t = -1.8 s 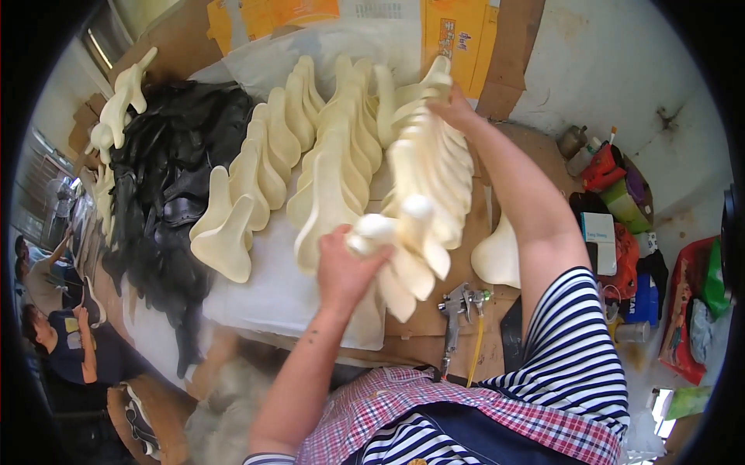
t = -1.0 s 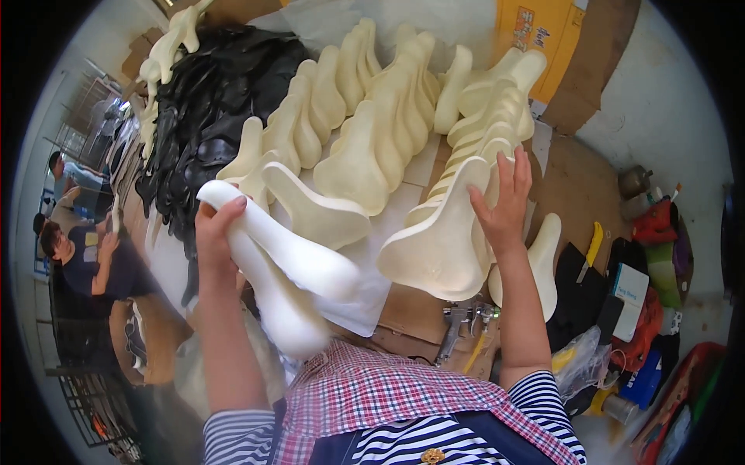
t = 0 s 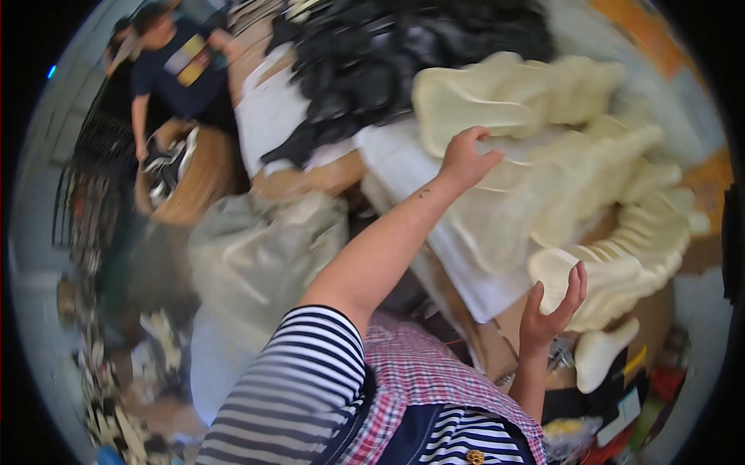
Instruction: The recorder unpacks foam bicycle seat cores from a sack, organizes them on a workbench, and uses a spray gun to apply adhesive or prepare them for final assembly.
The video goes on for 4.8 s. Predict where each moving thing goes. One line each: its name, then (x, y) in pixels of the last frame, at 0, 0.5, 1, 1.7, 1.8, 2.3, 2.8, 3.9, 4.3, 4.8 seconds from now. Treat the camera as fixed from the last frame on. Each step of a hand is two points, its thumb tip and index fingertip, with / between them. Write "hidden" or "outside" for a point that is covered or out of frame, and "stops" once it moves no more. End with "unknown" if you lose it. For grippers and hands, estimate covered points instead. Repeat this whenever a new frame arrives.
grey-green woven sack: (265, 262) (255, 263) (238, 299) (246, 272) (272, 262) (272, 262) (272, 262) (272, 262) hidden hidden
small stack of foam seat cores: hidden hidden hidden (213, 231) (215, 230) (235, 242) (236, 246) (480, 125) (464, 128) (435, 118)
cream foam seat core: hidden hidden hidden (263, 241) (259, 244) (263, 249) (261, 266) (531, 286) (505, 292) (505, 292)
cream foam seat core: hidden hidden hidden hidden hidden hidden hidden (427, 139) (420, 161) (411, 162)
metal spray gun: (559, 352) (559, 352) (559, 352) (559, 352) (559, 352) (559, 352) (559, 352) (559, 352) (542, 358) (577, 386)
left hand: (490, 153)/(475, 133) (235, 279)/(225, 270) (176, 360)/(178, 361) (206, 231)/(205, 229) (214, 237)/(212, 233) (235, 260)/(236, 249) (230, 266)/(239, 269) (417, 139)/(421, 90) (426, 137)/(408, 101) (390, 164)/(389, 143)
right hand: (537, 284)/(568, 266) (272, 255)/(272, 241) (271, 333)/(271, 334) (274, 248)/(282, 246) (261, 255)/(270, 249) (255, 268)/(258, 253) (256, 277)/(252, 265) (600, 249)/(589, 231) (554, 334)/(567, 334) (562, 387)/(586, 384)

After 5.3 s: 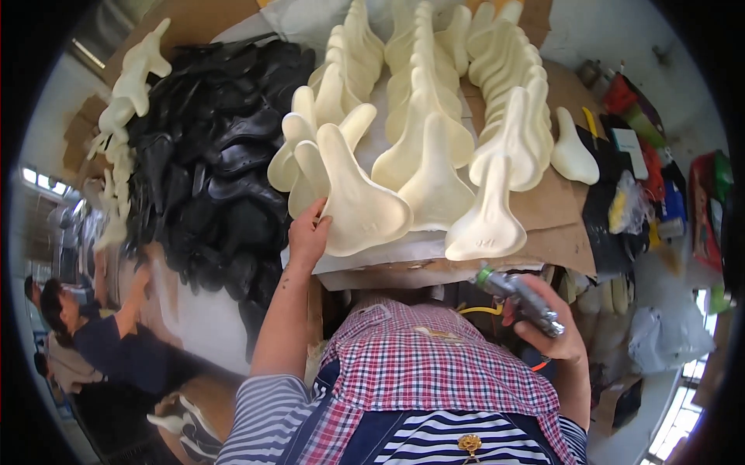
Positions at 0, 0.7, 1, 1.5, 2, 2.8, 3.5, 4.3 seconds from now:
pair of foam seat cores: (434, 186) (434, 186) (434, 186) (434, 186) (434, 186) (423, 203) (436, 202) (392, 159)
cream foam seat core: (489, 223) (489, 223) (489, 223) (489, 223) (509, 208) (457, 160) (465, 192) (409, 133)
cream foam seat core: (359, 203) (371, 190) (389, 170) (412, 159) (479, 227) (441, 195) (448, 203) (399, 149)
metal spray gun: (524, 299) (567, 350) (576, 392) (573, 416) (591, 410) (582, 398) (589, 347) (575, 273)
left hand: (329, 223)/(324, 202) (339, 204)/(333, 189) (352, 194)/(353, 176) (386, 186)/(389, 176) (479, 208)/(470, 188) (433, 202)/(429, 179) (436, 216)/(439, 193) (364, 180)/(375, 169)
right hand: (519, 331)/(519, 280) (554, 387)/(572, 322) (563, 423)/(584, 371) (557, 431)/(584, 395) (577, 434)/(600, 393) (568, 424)/(589, 378) (581, 374)/(592, 325) (571, 294)/(573, 261)

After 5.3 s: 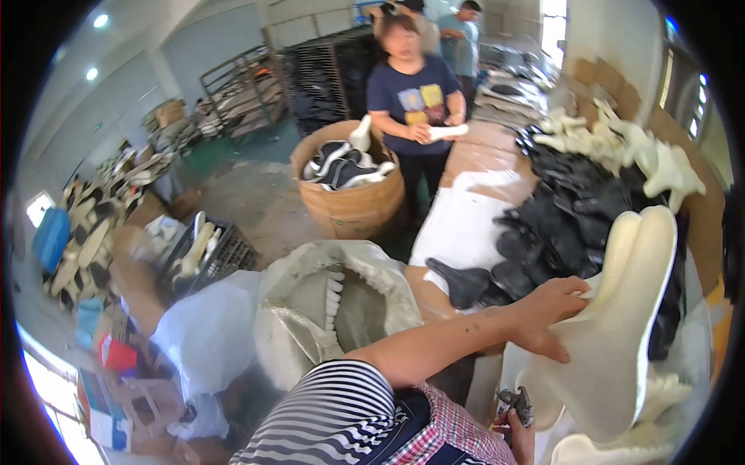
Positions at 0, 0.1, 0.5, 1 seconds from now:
pair of foam seat cores: (588, 325) (550, 306) (423, 302) (354, 342)
cream foam seat core: (615, 343) (586, 325) (487, 313) (437, 334)
cream foam seat core: (601, 331) (573, 312) (475, 294) (433, 314)
left hand: (556, 361)/(587, 309) (527, 346)/(551, 290) (441, 338)/(451, 284) (408, 358)/(412, 308)
right hand: (514, 408)/(513, 400) (505, 398)/(503, 393) (499, 393)/(502, 383) (505, 389)/(505, 378)

